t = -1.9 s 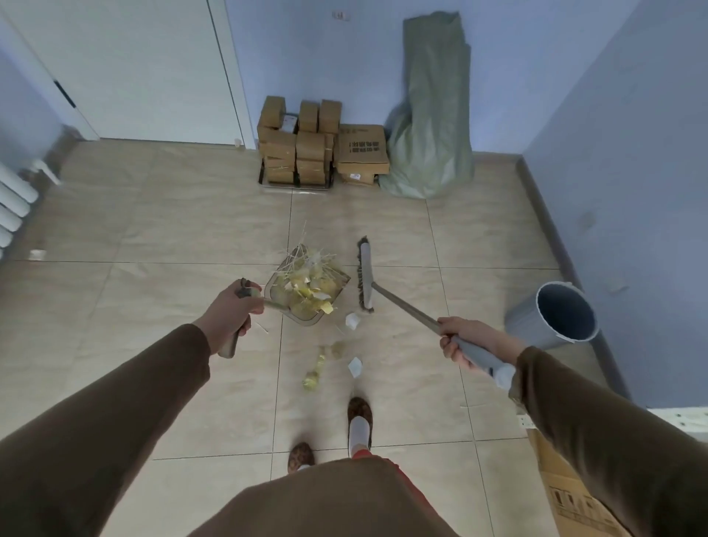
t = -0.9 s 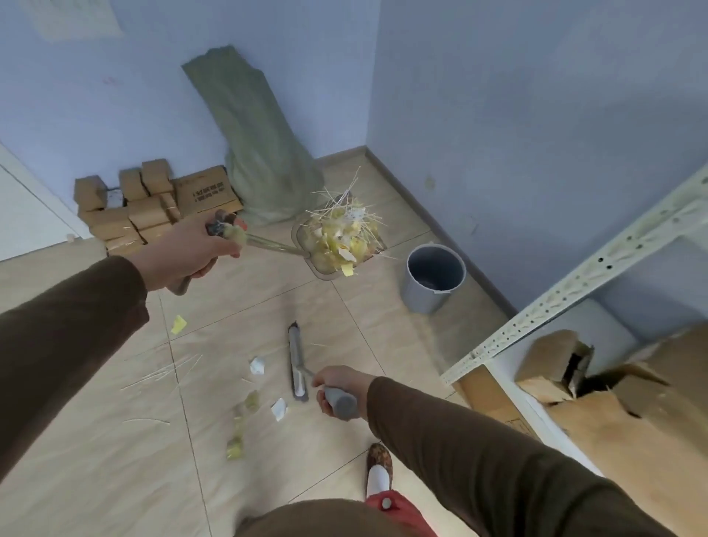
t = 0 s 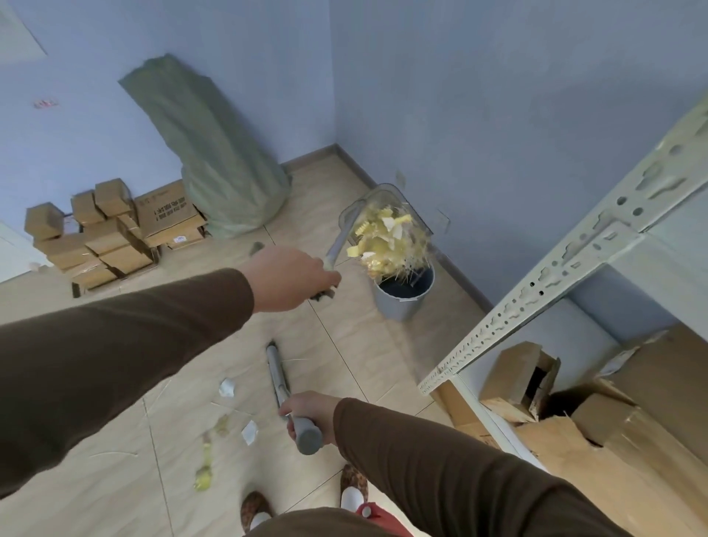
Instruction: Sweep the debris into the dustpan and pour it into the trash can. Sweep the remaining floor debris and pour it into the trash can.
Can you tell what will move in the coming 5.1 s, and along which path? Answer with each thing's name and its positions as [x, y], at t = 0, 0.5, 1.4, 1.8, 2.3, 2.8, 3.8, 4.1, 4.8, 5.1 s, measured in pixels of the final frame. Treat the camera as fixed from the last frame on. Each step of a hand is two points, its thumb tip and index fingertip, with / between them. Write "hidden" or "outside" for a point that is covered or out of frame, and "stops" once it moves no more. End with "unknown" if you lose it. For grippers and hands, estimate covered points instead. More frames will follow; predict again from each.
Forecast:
gray broom: [282, 393] [274, 396] [283, 359] [256, 314] [245, 286] [295, 221] [337, 302] [331, 281] [364, 212] [403, 207]
long-handled dustpan: [360, 219] [387, 207] [228, 241] [214, 285] [219, 290] stops
large heap of paper scraps and sticks: [389, 244] [402, 278] stops
left hand: [301, 279]/[325, 279] [294, 301]/[321, 295] [143, 226]/[144, 222] [125, 236]/[121, 228] [96, 208]/[93, 192] [174, 236]/[172, 215] [241, 285]/[242, 279] [229, 301]/[229, 294] [251, 276]/[252, 271] [270, 280]/[272, 273]
right hand: [279, 413]/[283, 413] [273, 415]/[275, 419] [298, 370]/[305, 371] [273, 324]/[283, 327] [258, 286]/[268, 295] [309, 244]/[312, 240] [395, 316]/[372, 312] [387, 258]/[365, 271] [416, 209]/[395, 212] [444, 211]/[429, 210]

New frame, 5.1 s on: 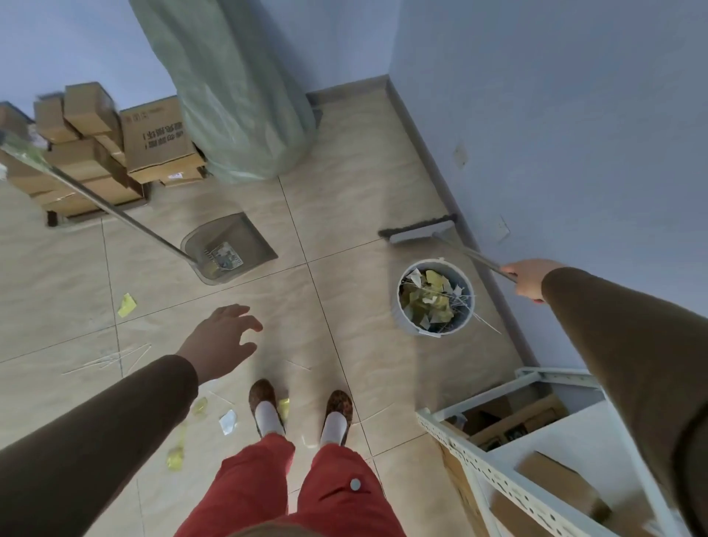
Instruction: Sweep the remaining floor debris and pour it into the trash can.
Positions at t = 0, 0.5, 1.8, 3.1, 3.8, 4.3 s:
gray broom: [467, 251] [484, 378] [251, 445] outside [37, 448] outside
small pile of paper scraps and sticks: [201, 409] [201, 409] [201, 409] [201, 409] [168, 432] [182, 435]
left hand: [255, 342]/[262, 325] [237, 377]/[246, 360] outside/[87, 521] outside outside outside
right hand: [529, 283]/[504, 265] [494, 420]/[495, 400] [258, 513]/[271, 478] outside [115, 458]/[90, 451] [4, 469]/outside

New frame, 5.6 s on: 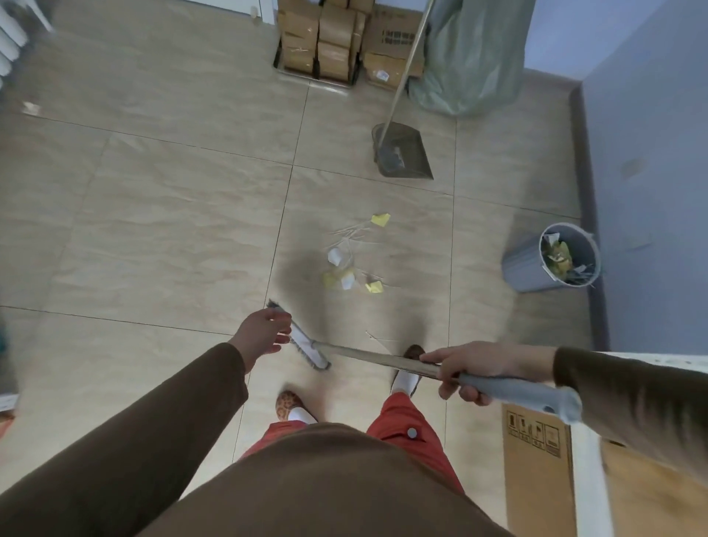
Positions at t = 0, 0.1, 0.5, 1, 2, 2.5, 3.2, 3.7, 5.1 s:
gray broom: [376, 358] [390, 370] [474, 275] [502, 212] [587, 101] [563, 50] [495, 123] [455, 171] [409, 189]
long-handled dustpan: [391, 150] [391, 150] [391, 150] [391, 150] [391, 150] [391, 148] [326, 178] [257, 266] [294, 259]
small pile of paper scraps and sticks: [350, 261] [350, 261] [357, 257] [365, 223] [343, 226] [343, 226] [343, 226] [343, 226] [346, 212]
left hand: [286, 322]/[291, 322] [297, 323]/[303, 321] [378, 309]/[378, 306] [425, 287]/[423, 283] outside outside [338, 39]/[329, 43] [251, 146]/[244, 151] [274, 168]/[276, 174]
right hand: [441, 373]/[421, 361] [455, 371]/[436, 363] [517, 264]/[500, 264] [548, 214]/[520, 211] [644, 118]/[619, 112] [581, 60]/[567, 62] [498, 147]/[494, 143] [465, 200]/[459, 189] [433, 216]/[426, 213]

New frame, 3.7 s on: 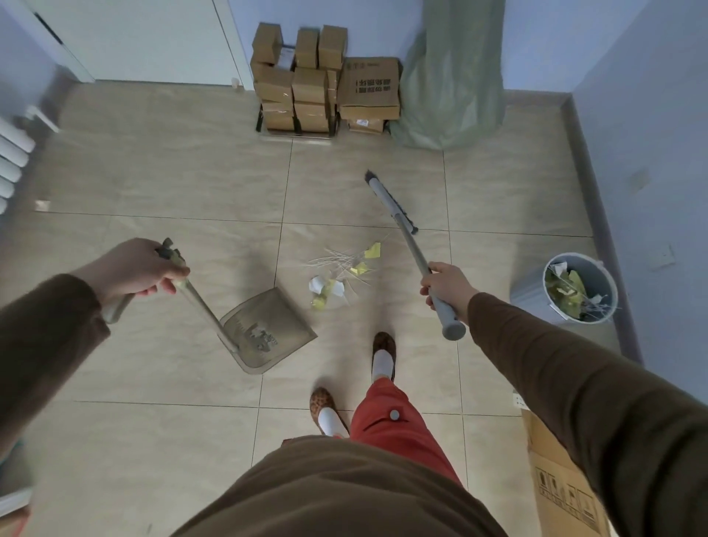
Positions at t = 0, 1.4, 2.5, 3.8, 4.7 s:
gray broom: [415, 250] [365, 280] [356, 343] [444, 321] [547, 404]
long-handled dustpan: [250, 335] [287, 322] [273, 331] [307, 222] [493, 205]
small pile of paper scraps and sticks: [337, 277] [299, 315] [284, 338] [313, 243] [659, 277]
left hand: [184, 275]/[178, 281] [215, 287]/[219, 291] [223, 297]/[219, 305] [238, 234]/[228, 222] [522, 277]/[535, 265]
right hand: [428, 282]/[423, 267] [392, 308]/[387, 302] [398, 367]/[391, 358] [475, 346]/[478, 361] [567, 407]/[569, 422]

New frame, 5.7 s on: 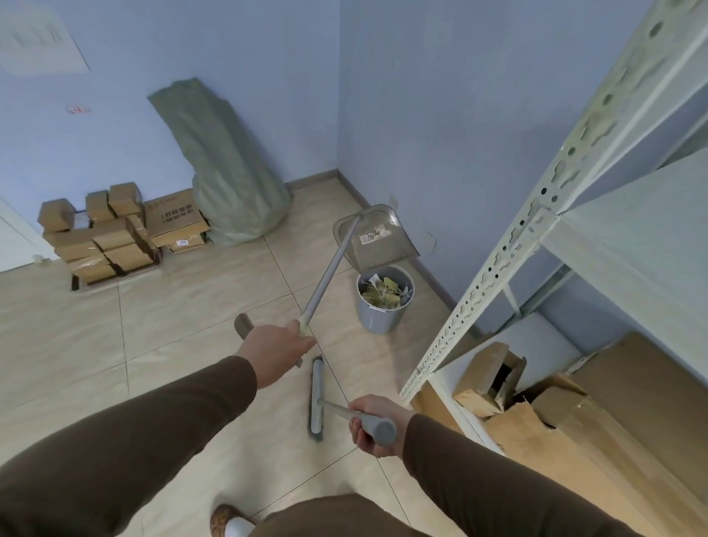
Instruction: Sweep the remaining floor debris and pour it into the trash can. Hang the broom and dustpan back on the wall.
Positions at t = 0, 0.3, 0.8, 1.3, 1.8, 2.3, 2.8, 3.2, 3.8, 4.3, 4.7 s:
gray broom: [335, 409] [335, 407] [325, 327] [292, 217] [323, 87] outside outside outside outside stops
long-handled dustpan: [361, 233] [354, 225] [251, 233] [209, 231] [245, 172] [296, 30] outside outside outside outside outside
left hand: [280, 349]/[298, 340] [267, 339]/[288, 330] [219, 278]/[231, 275] [179, 203]/[187, 198] [237, 98]/[234, 94] outside outside outside outside outside outside
right hand: [349, 412]/[350, 424] [345, 409]/[349, 419] [336, 319]/[335, 331] [305, 207]/[304, 211] [342, 16]/[330, 55] outside outside outside outside outside outside

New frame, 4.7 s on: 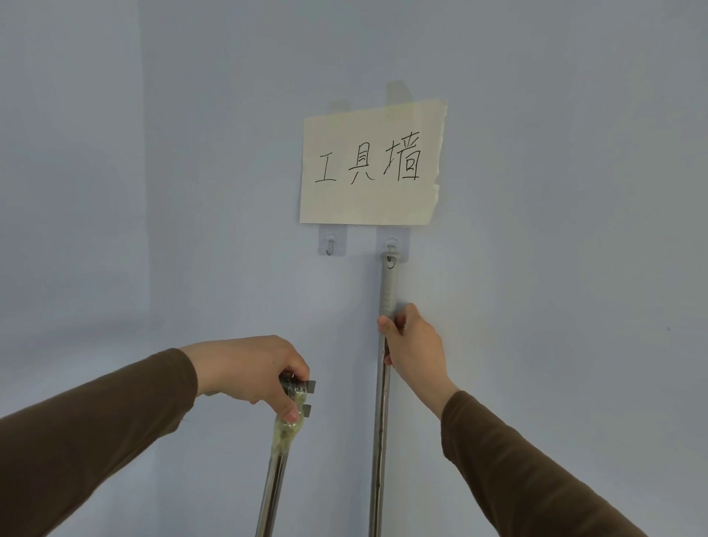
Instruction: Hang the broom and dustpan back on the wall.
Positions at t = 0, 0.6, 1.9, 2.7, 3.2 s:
gray broom: [382, 393] [381, 400] [383, 378] stops
long-handled dustpan: [275, 471] [265, 463] [282, 399] [300, 400] [301, 405]
left hand: [303, 415]/[293, 399] [293, 395]/[284, 382] [320, 303]/[322, 301] [331, 321]/[331, 321] [330, 335]/[324, 321]
right hand: [383, 315]/[394, 327] [380, 319]/[402, 349] [310, 310]/[300, 314] [315, 340]/[317, 338] [322, 354]/[332, 341]

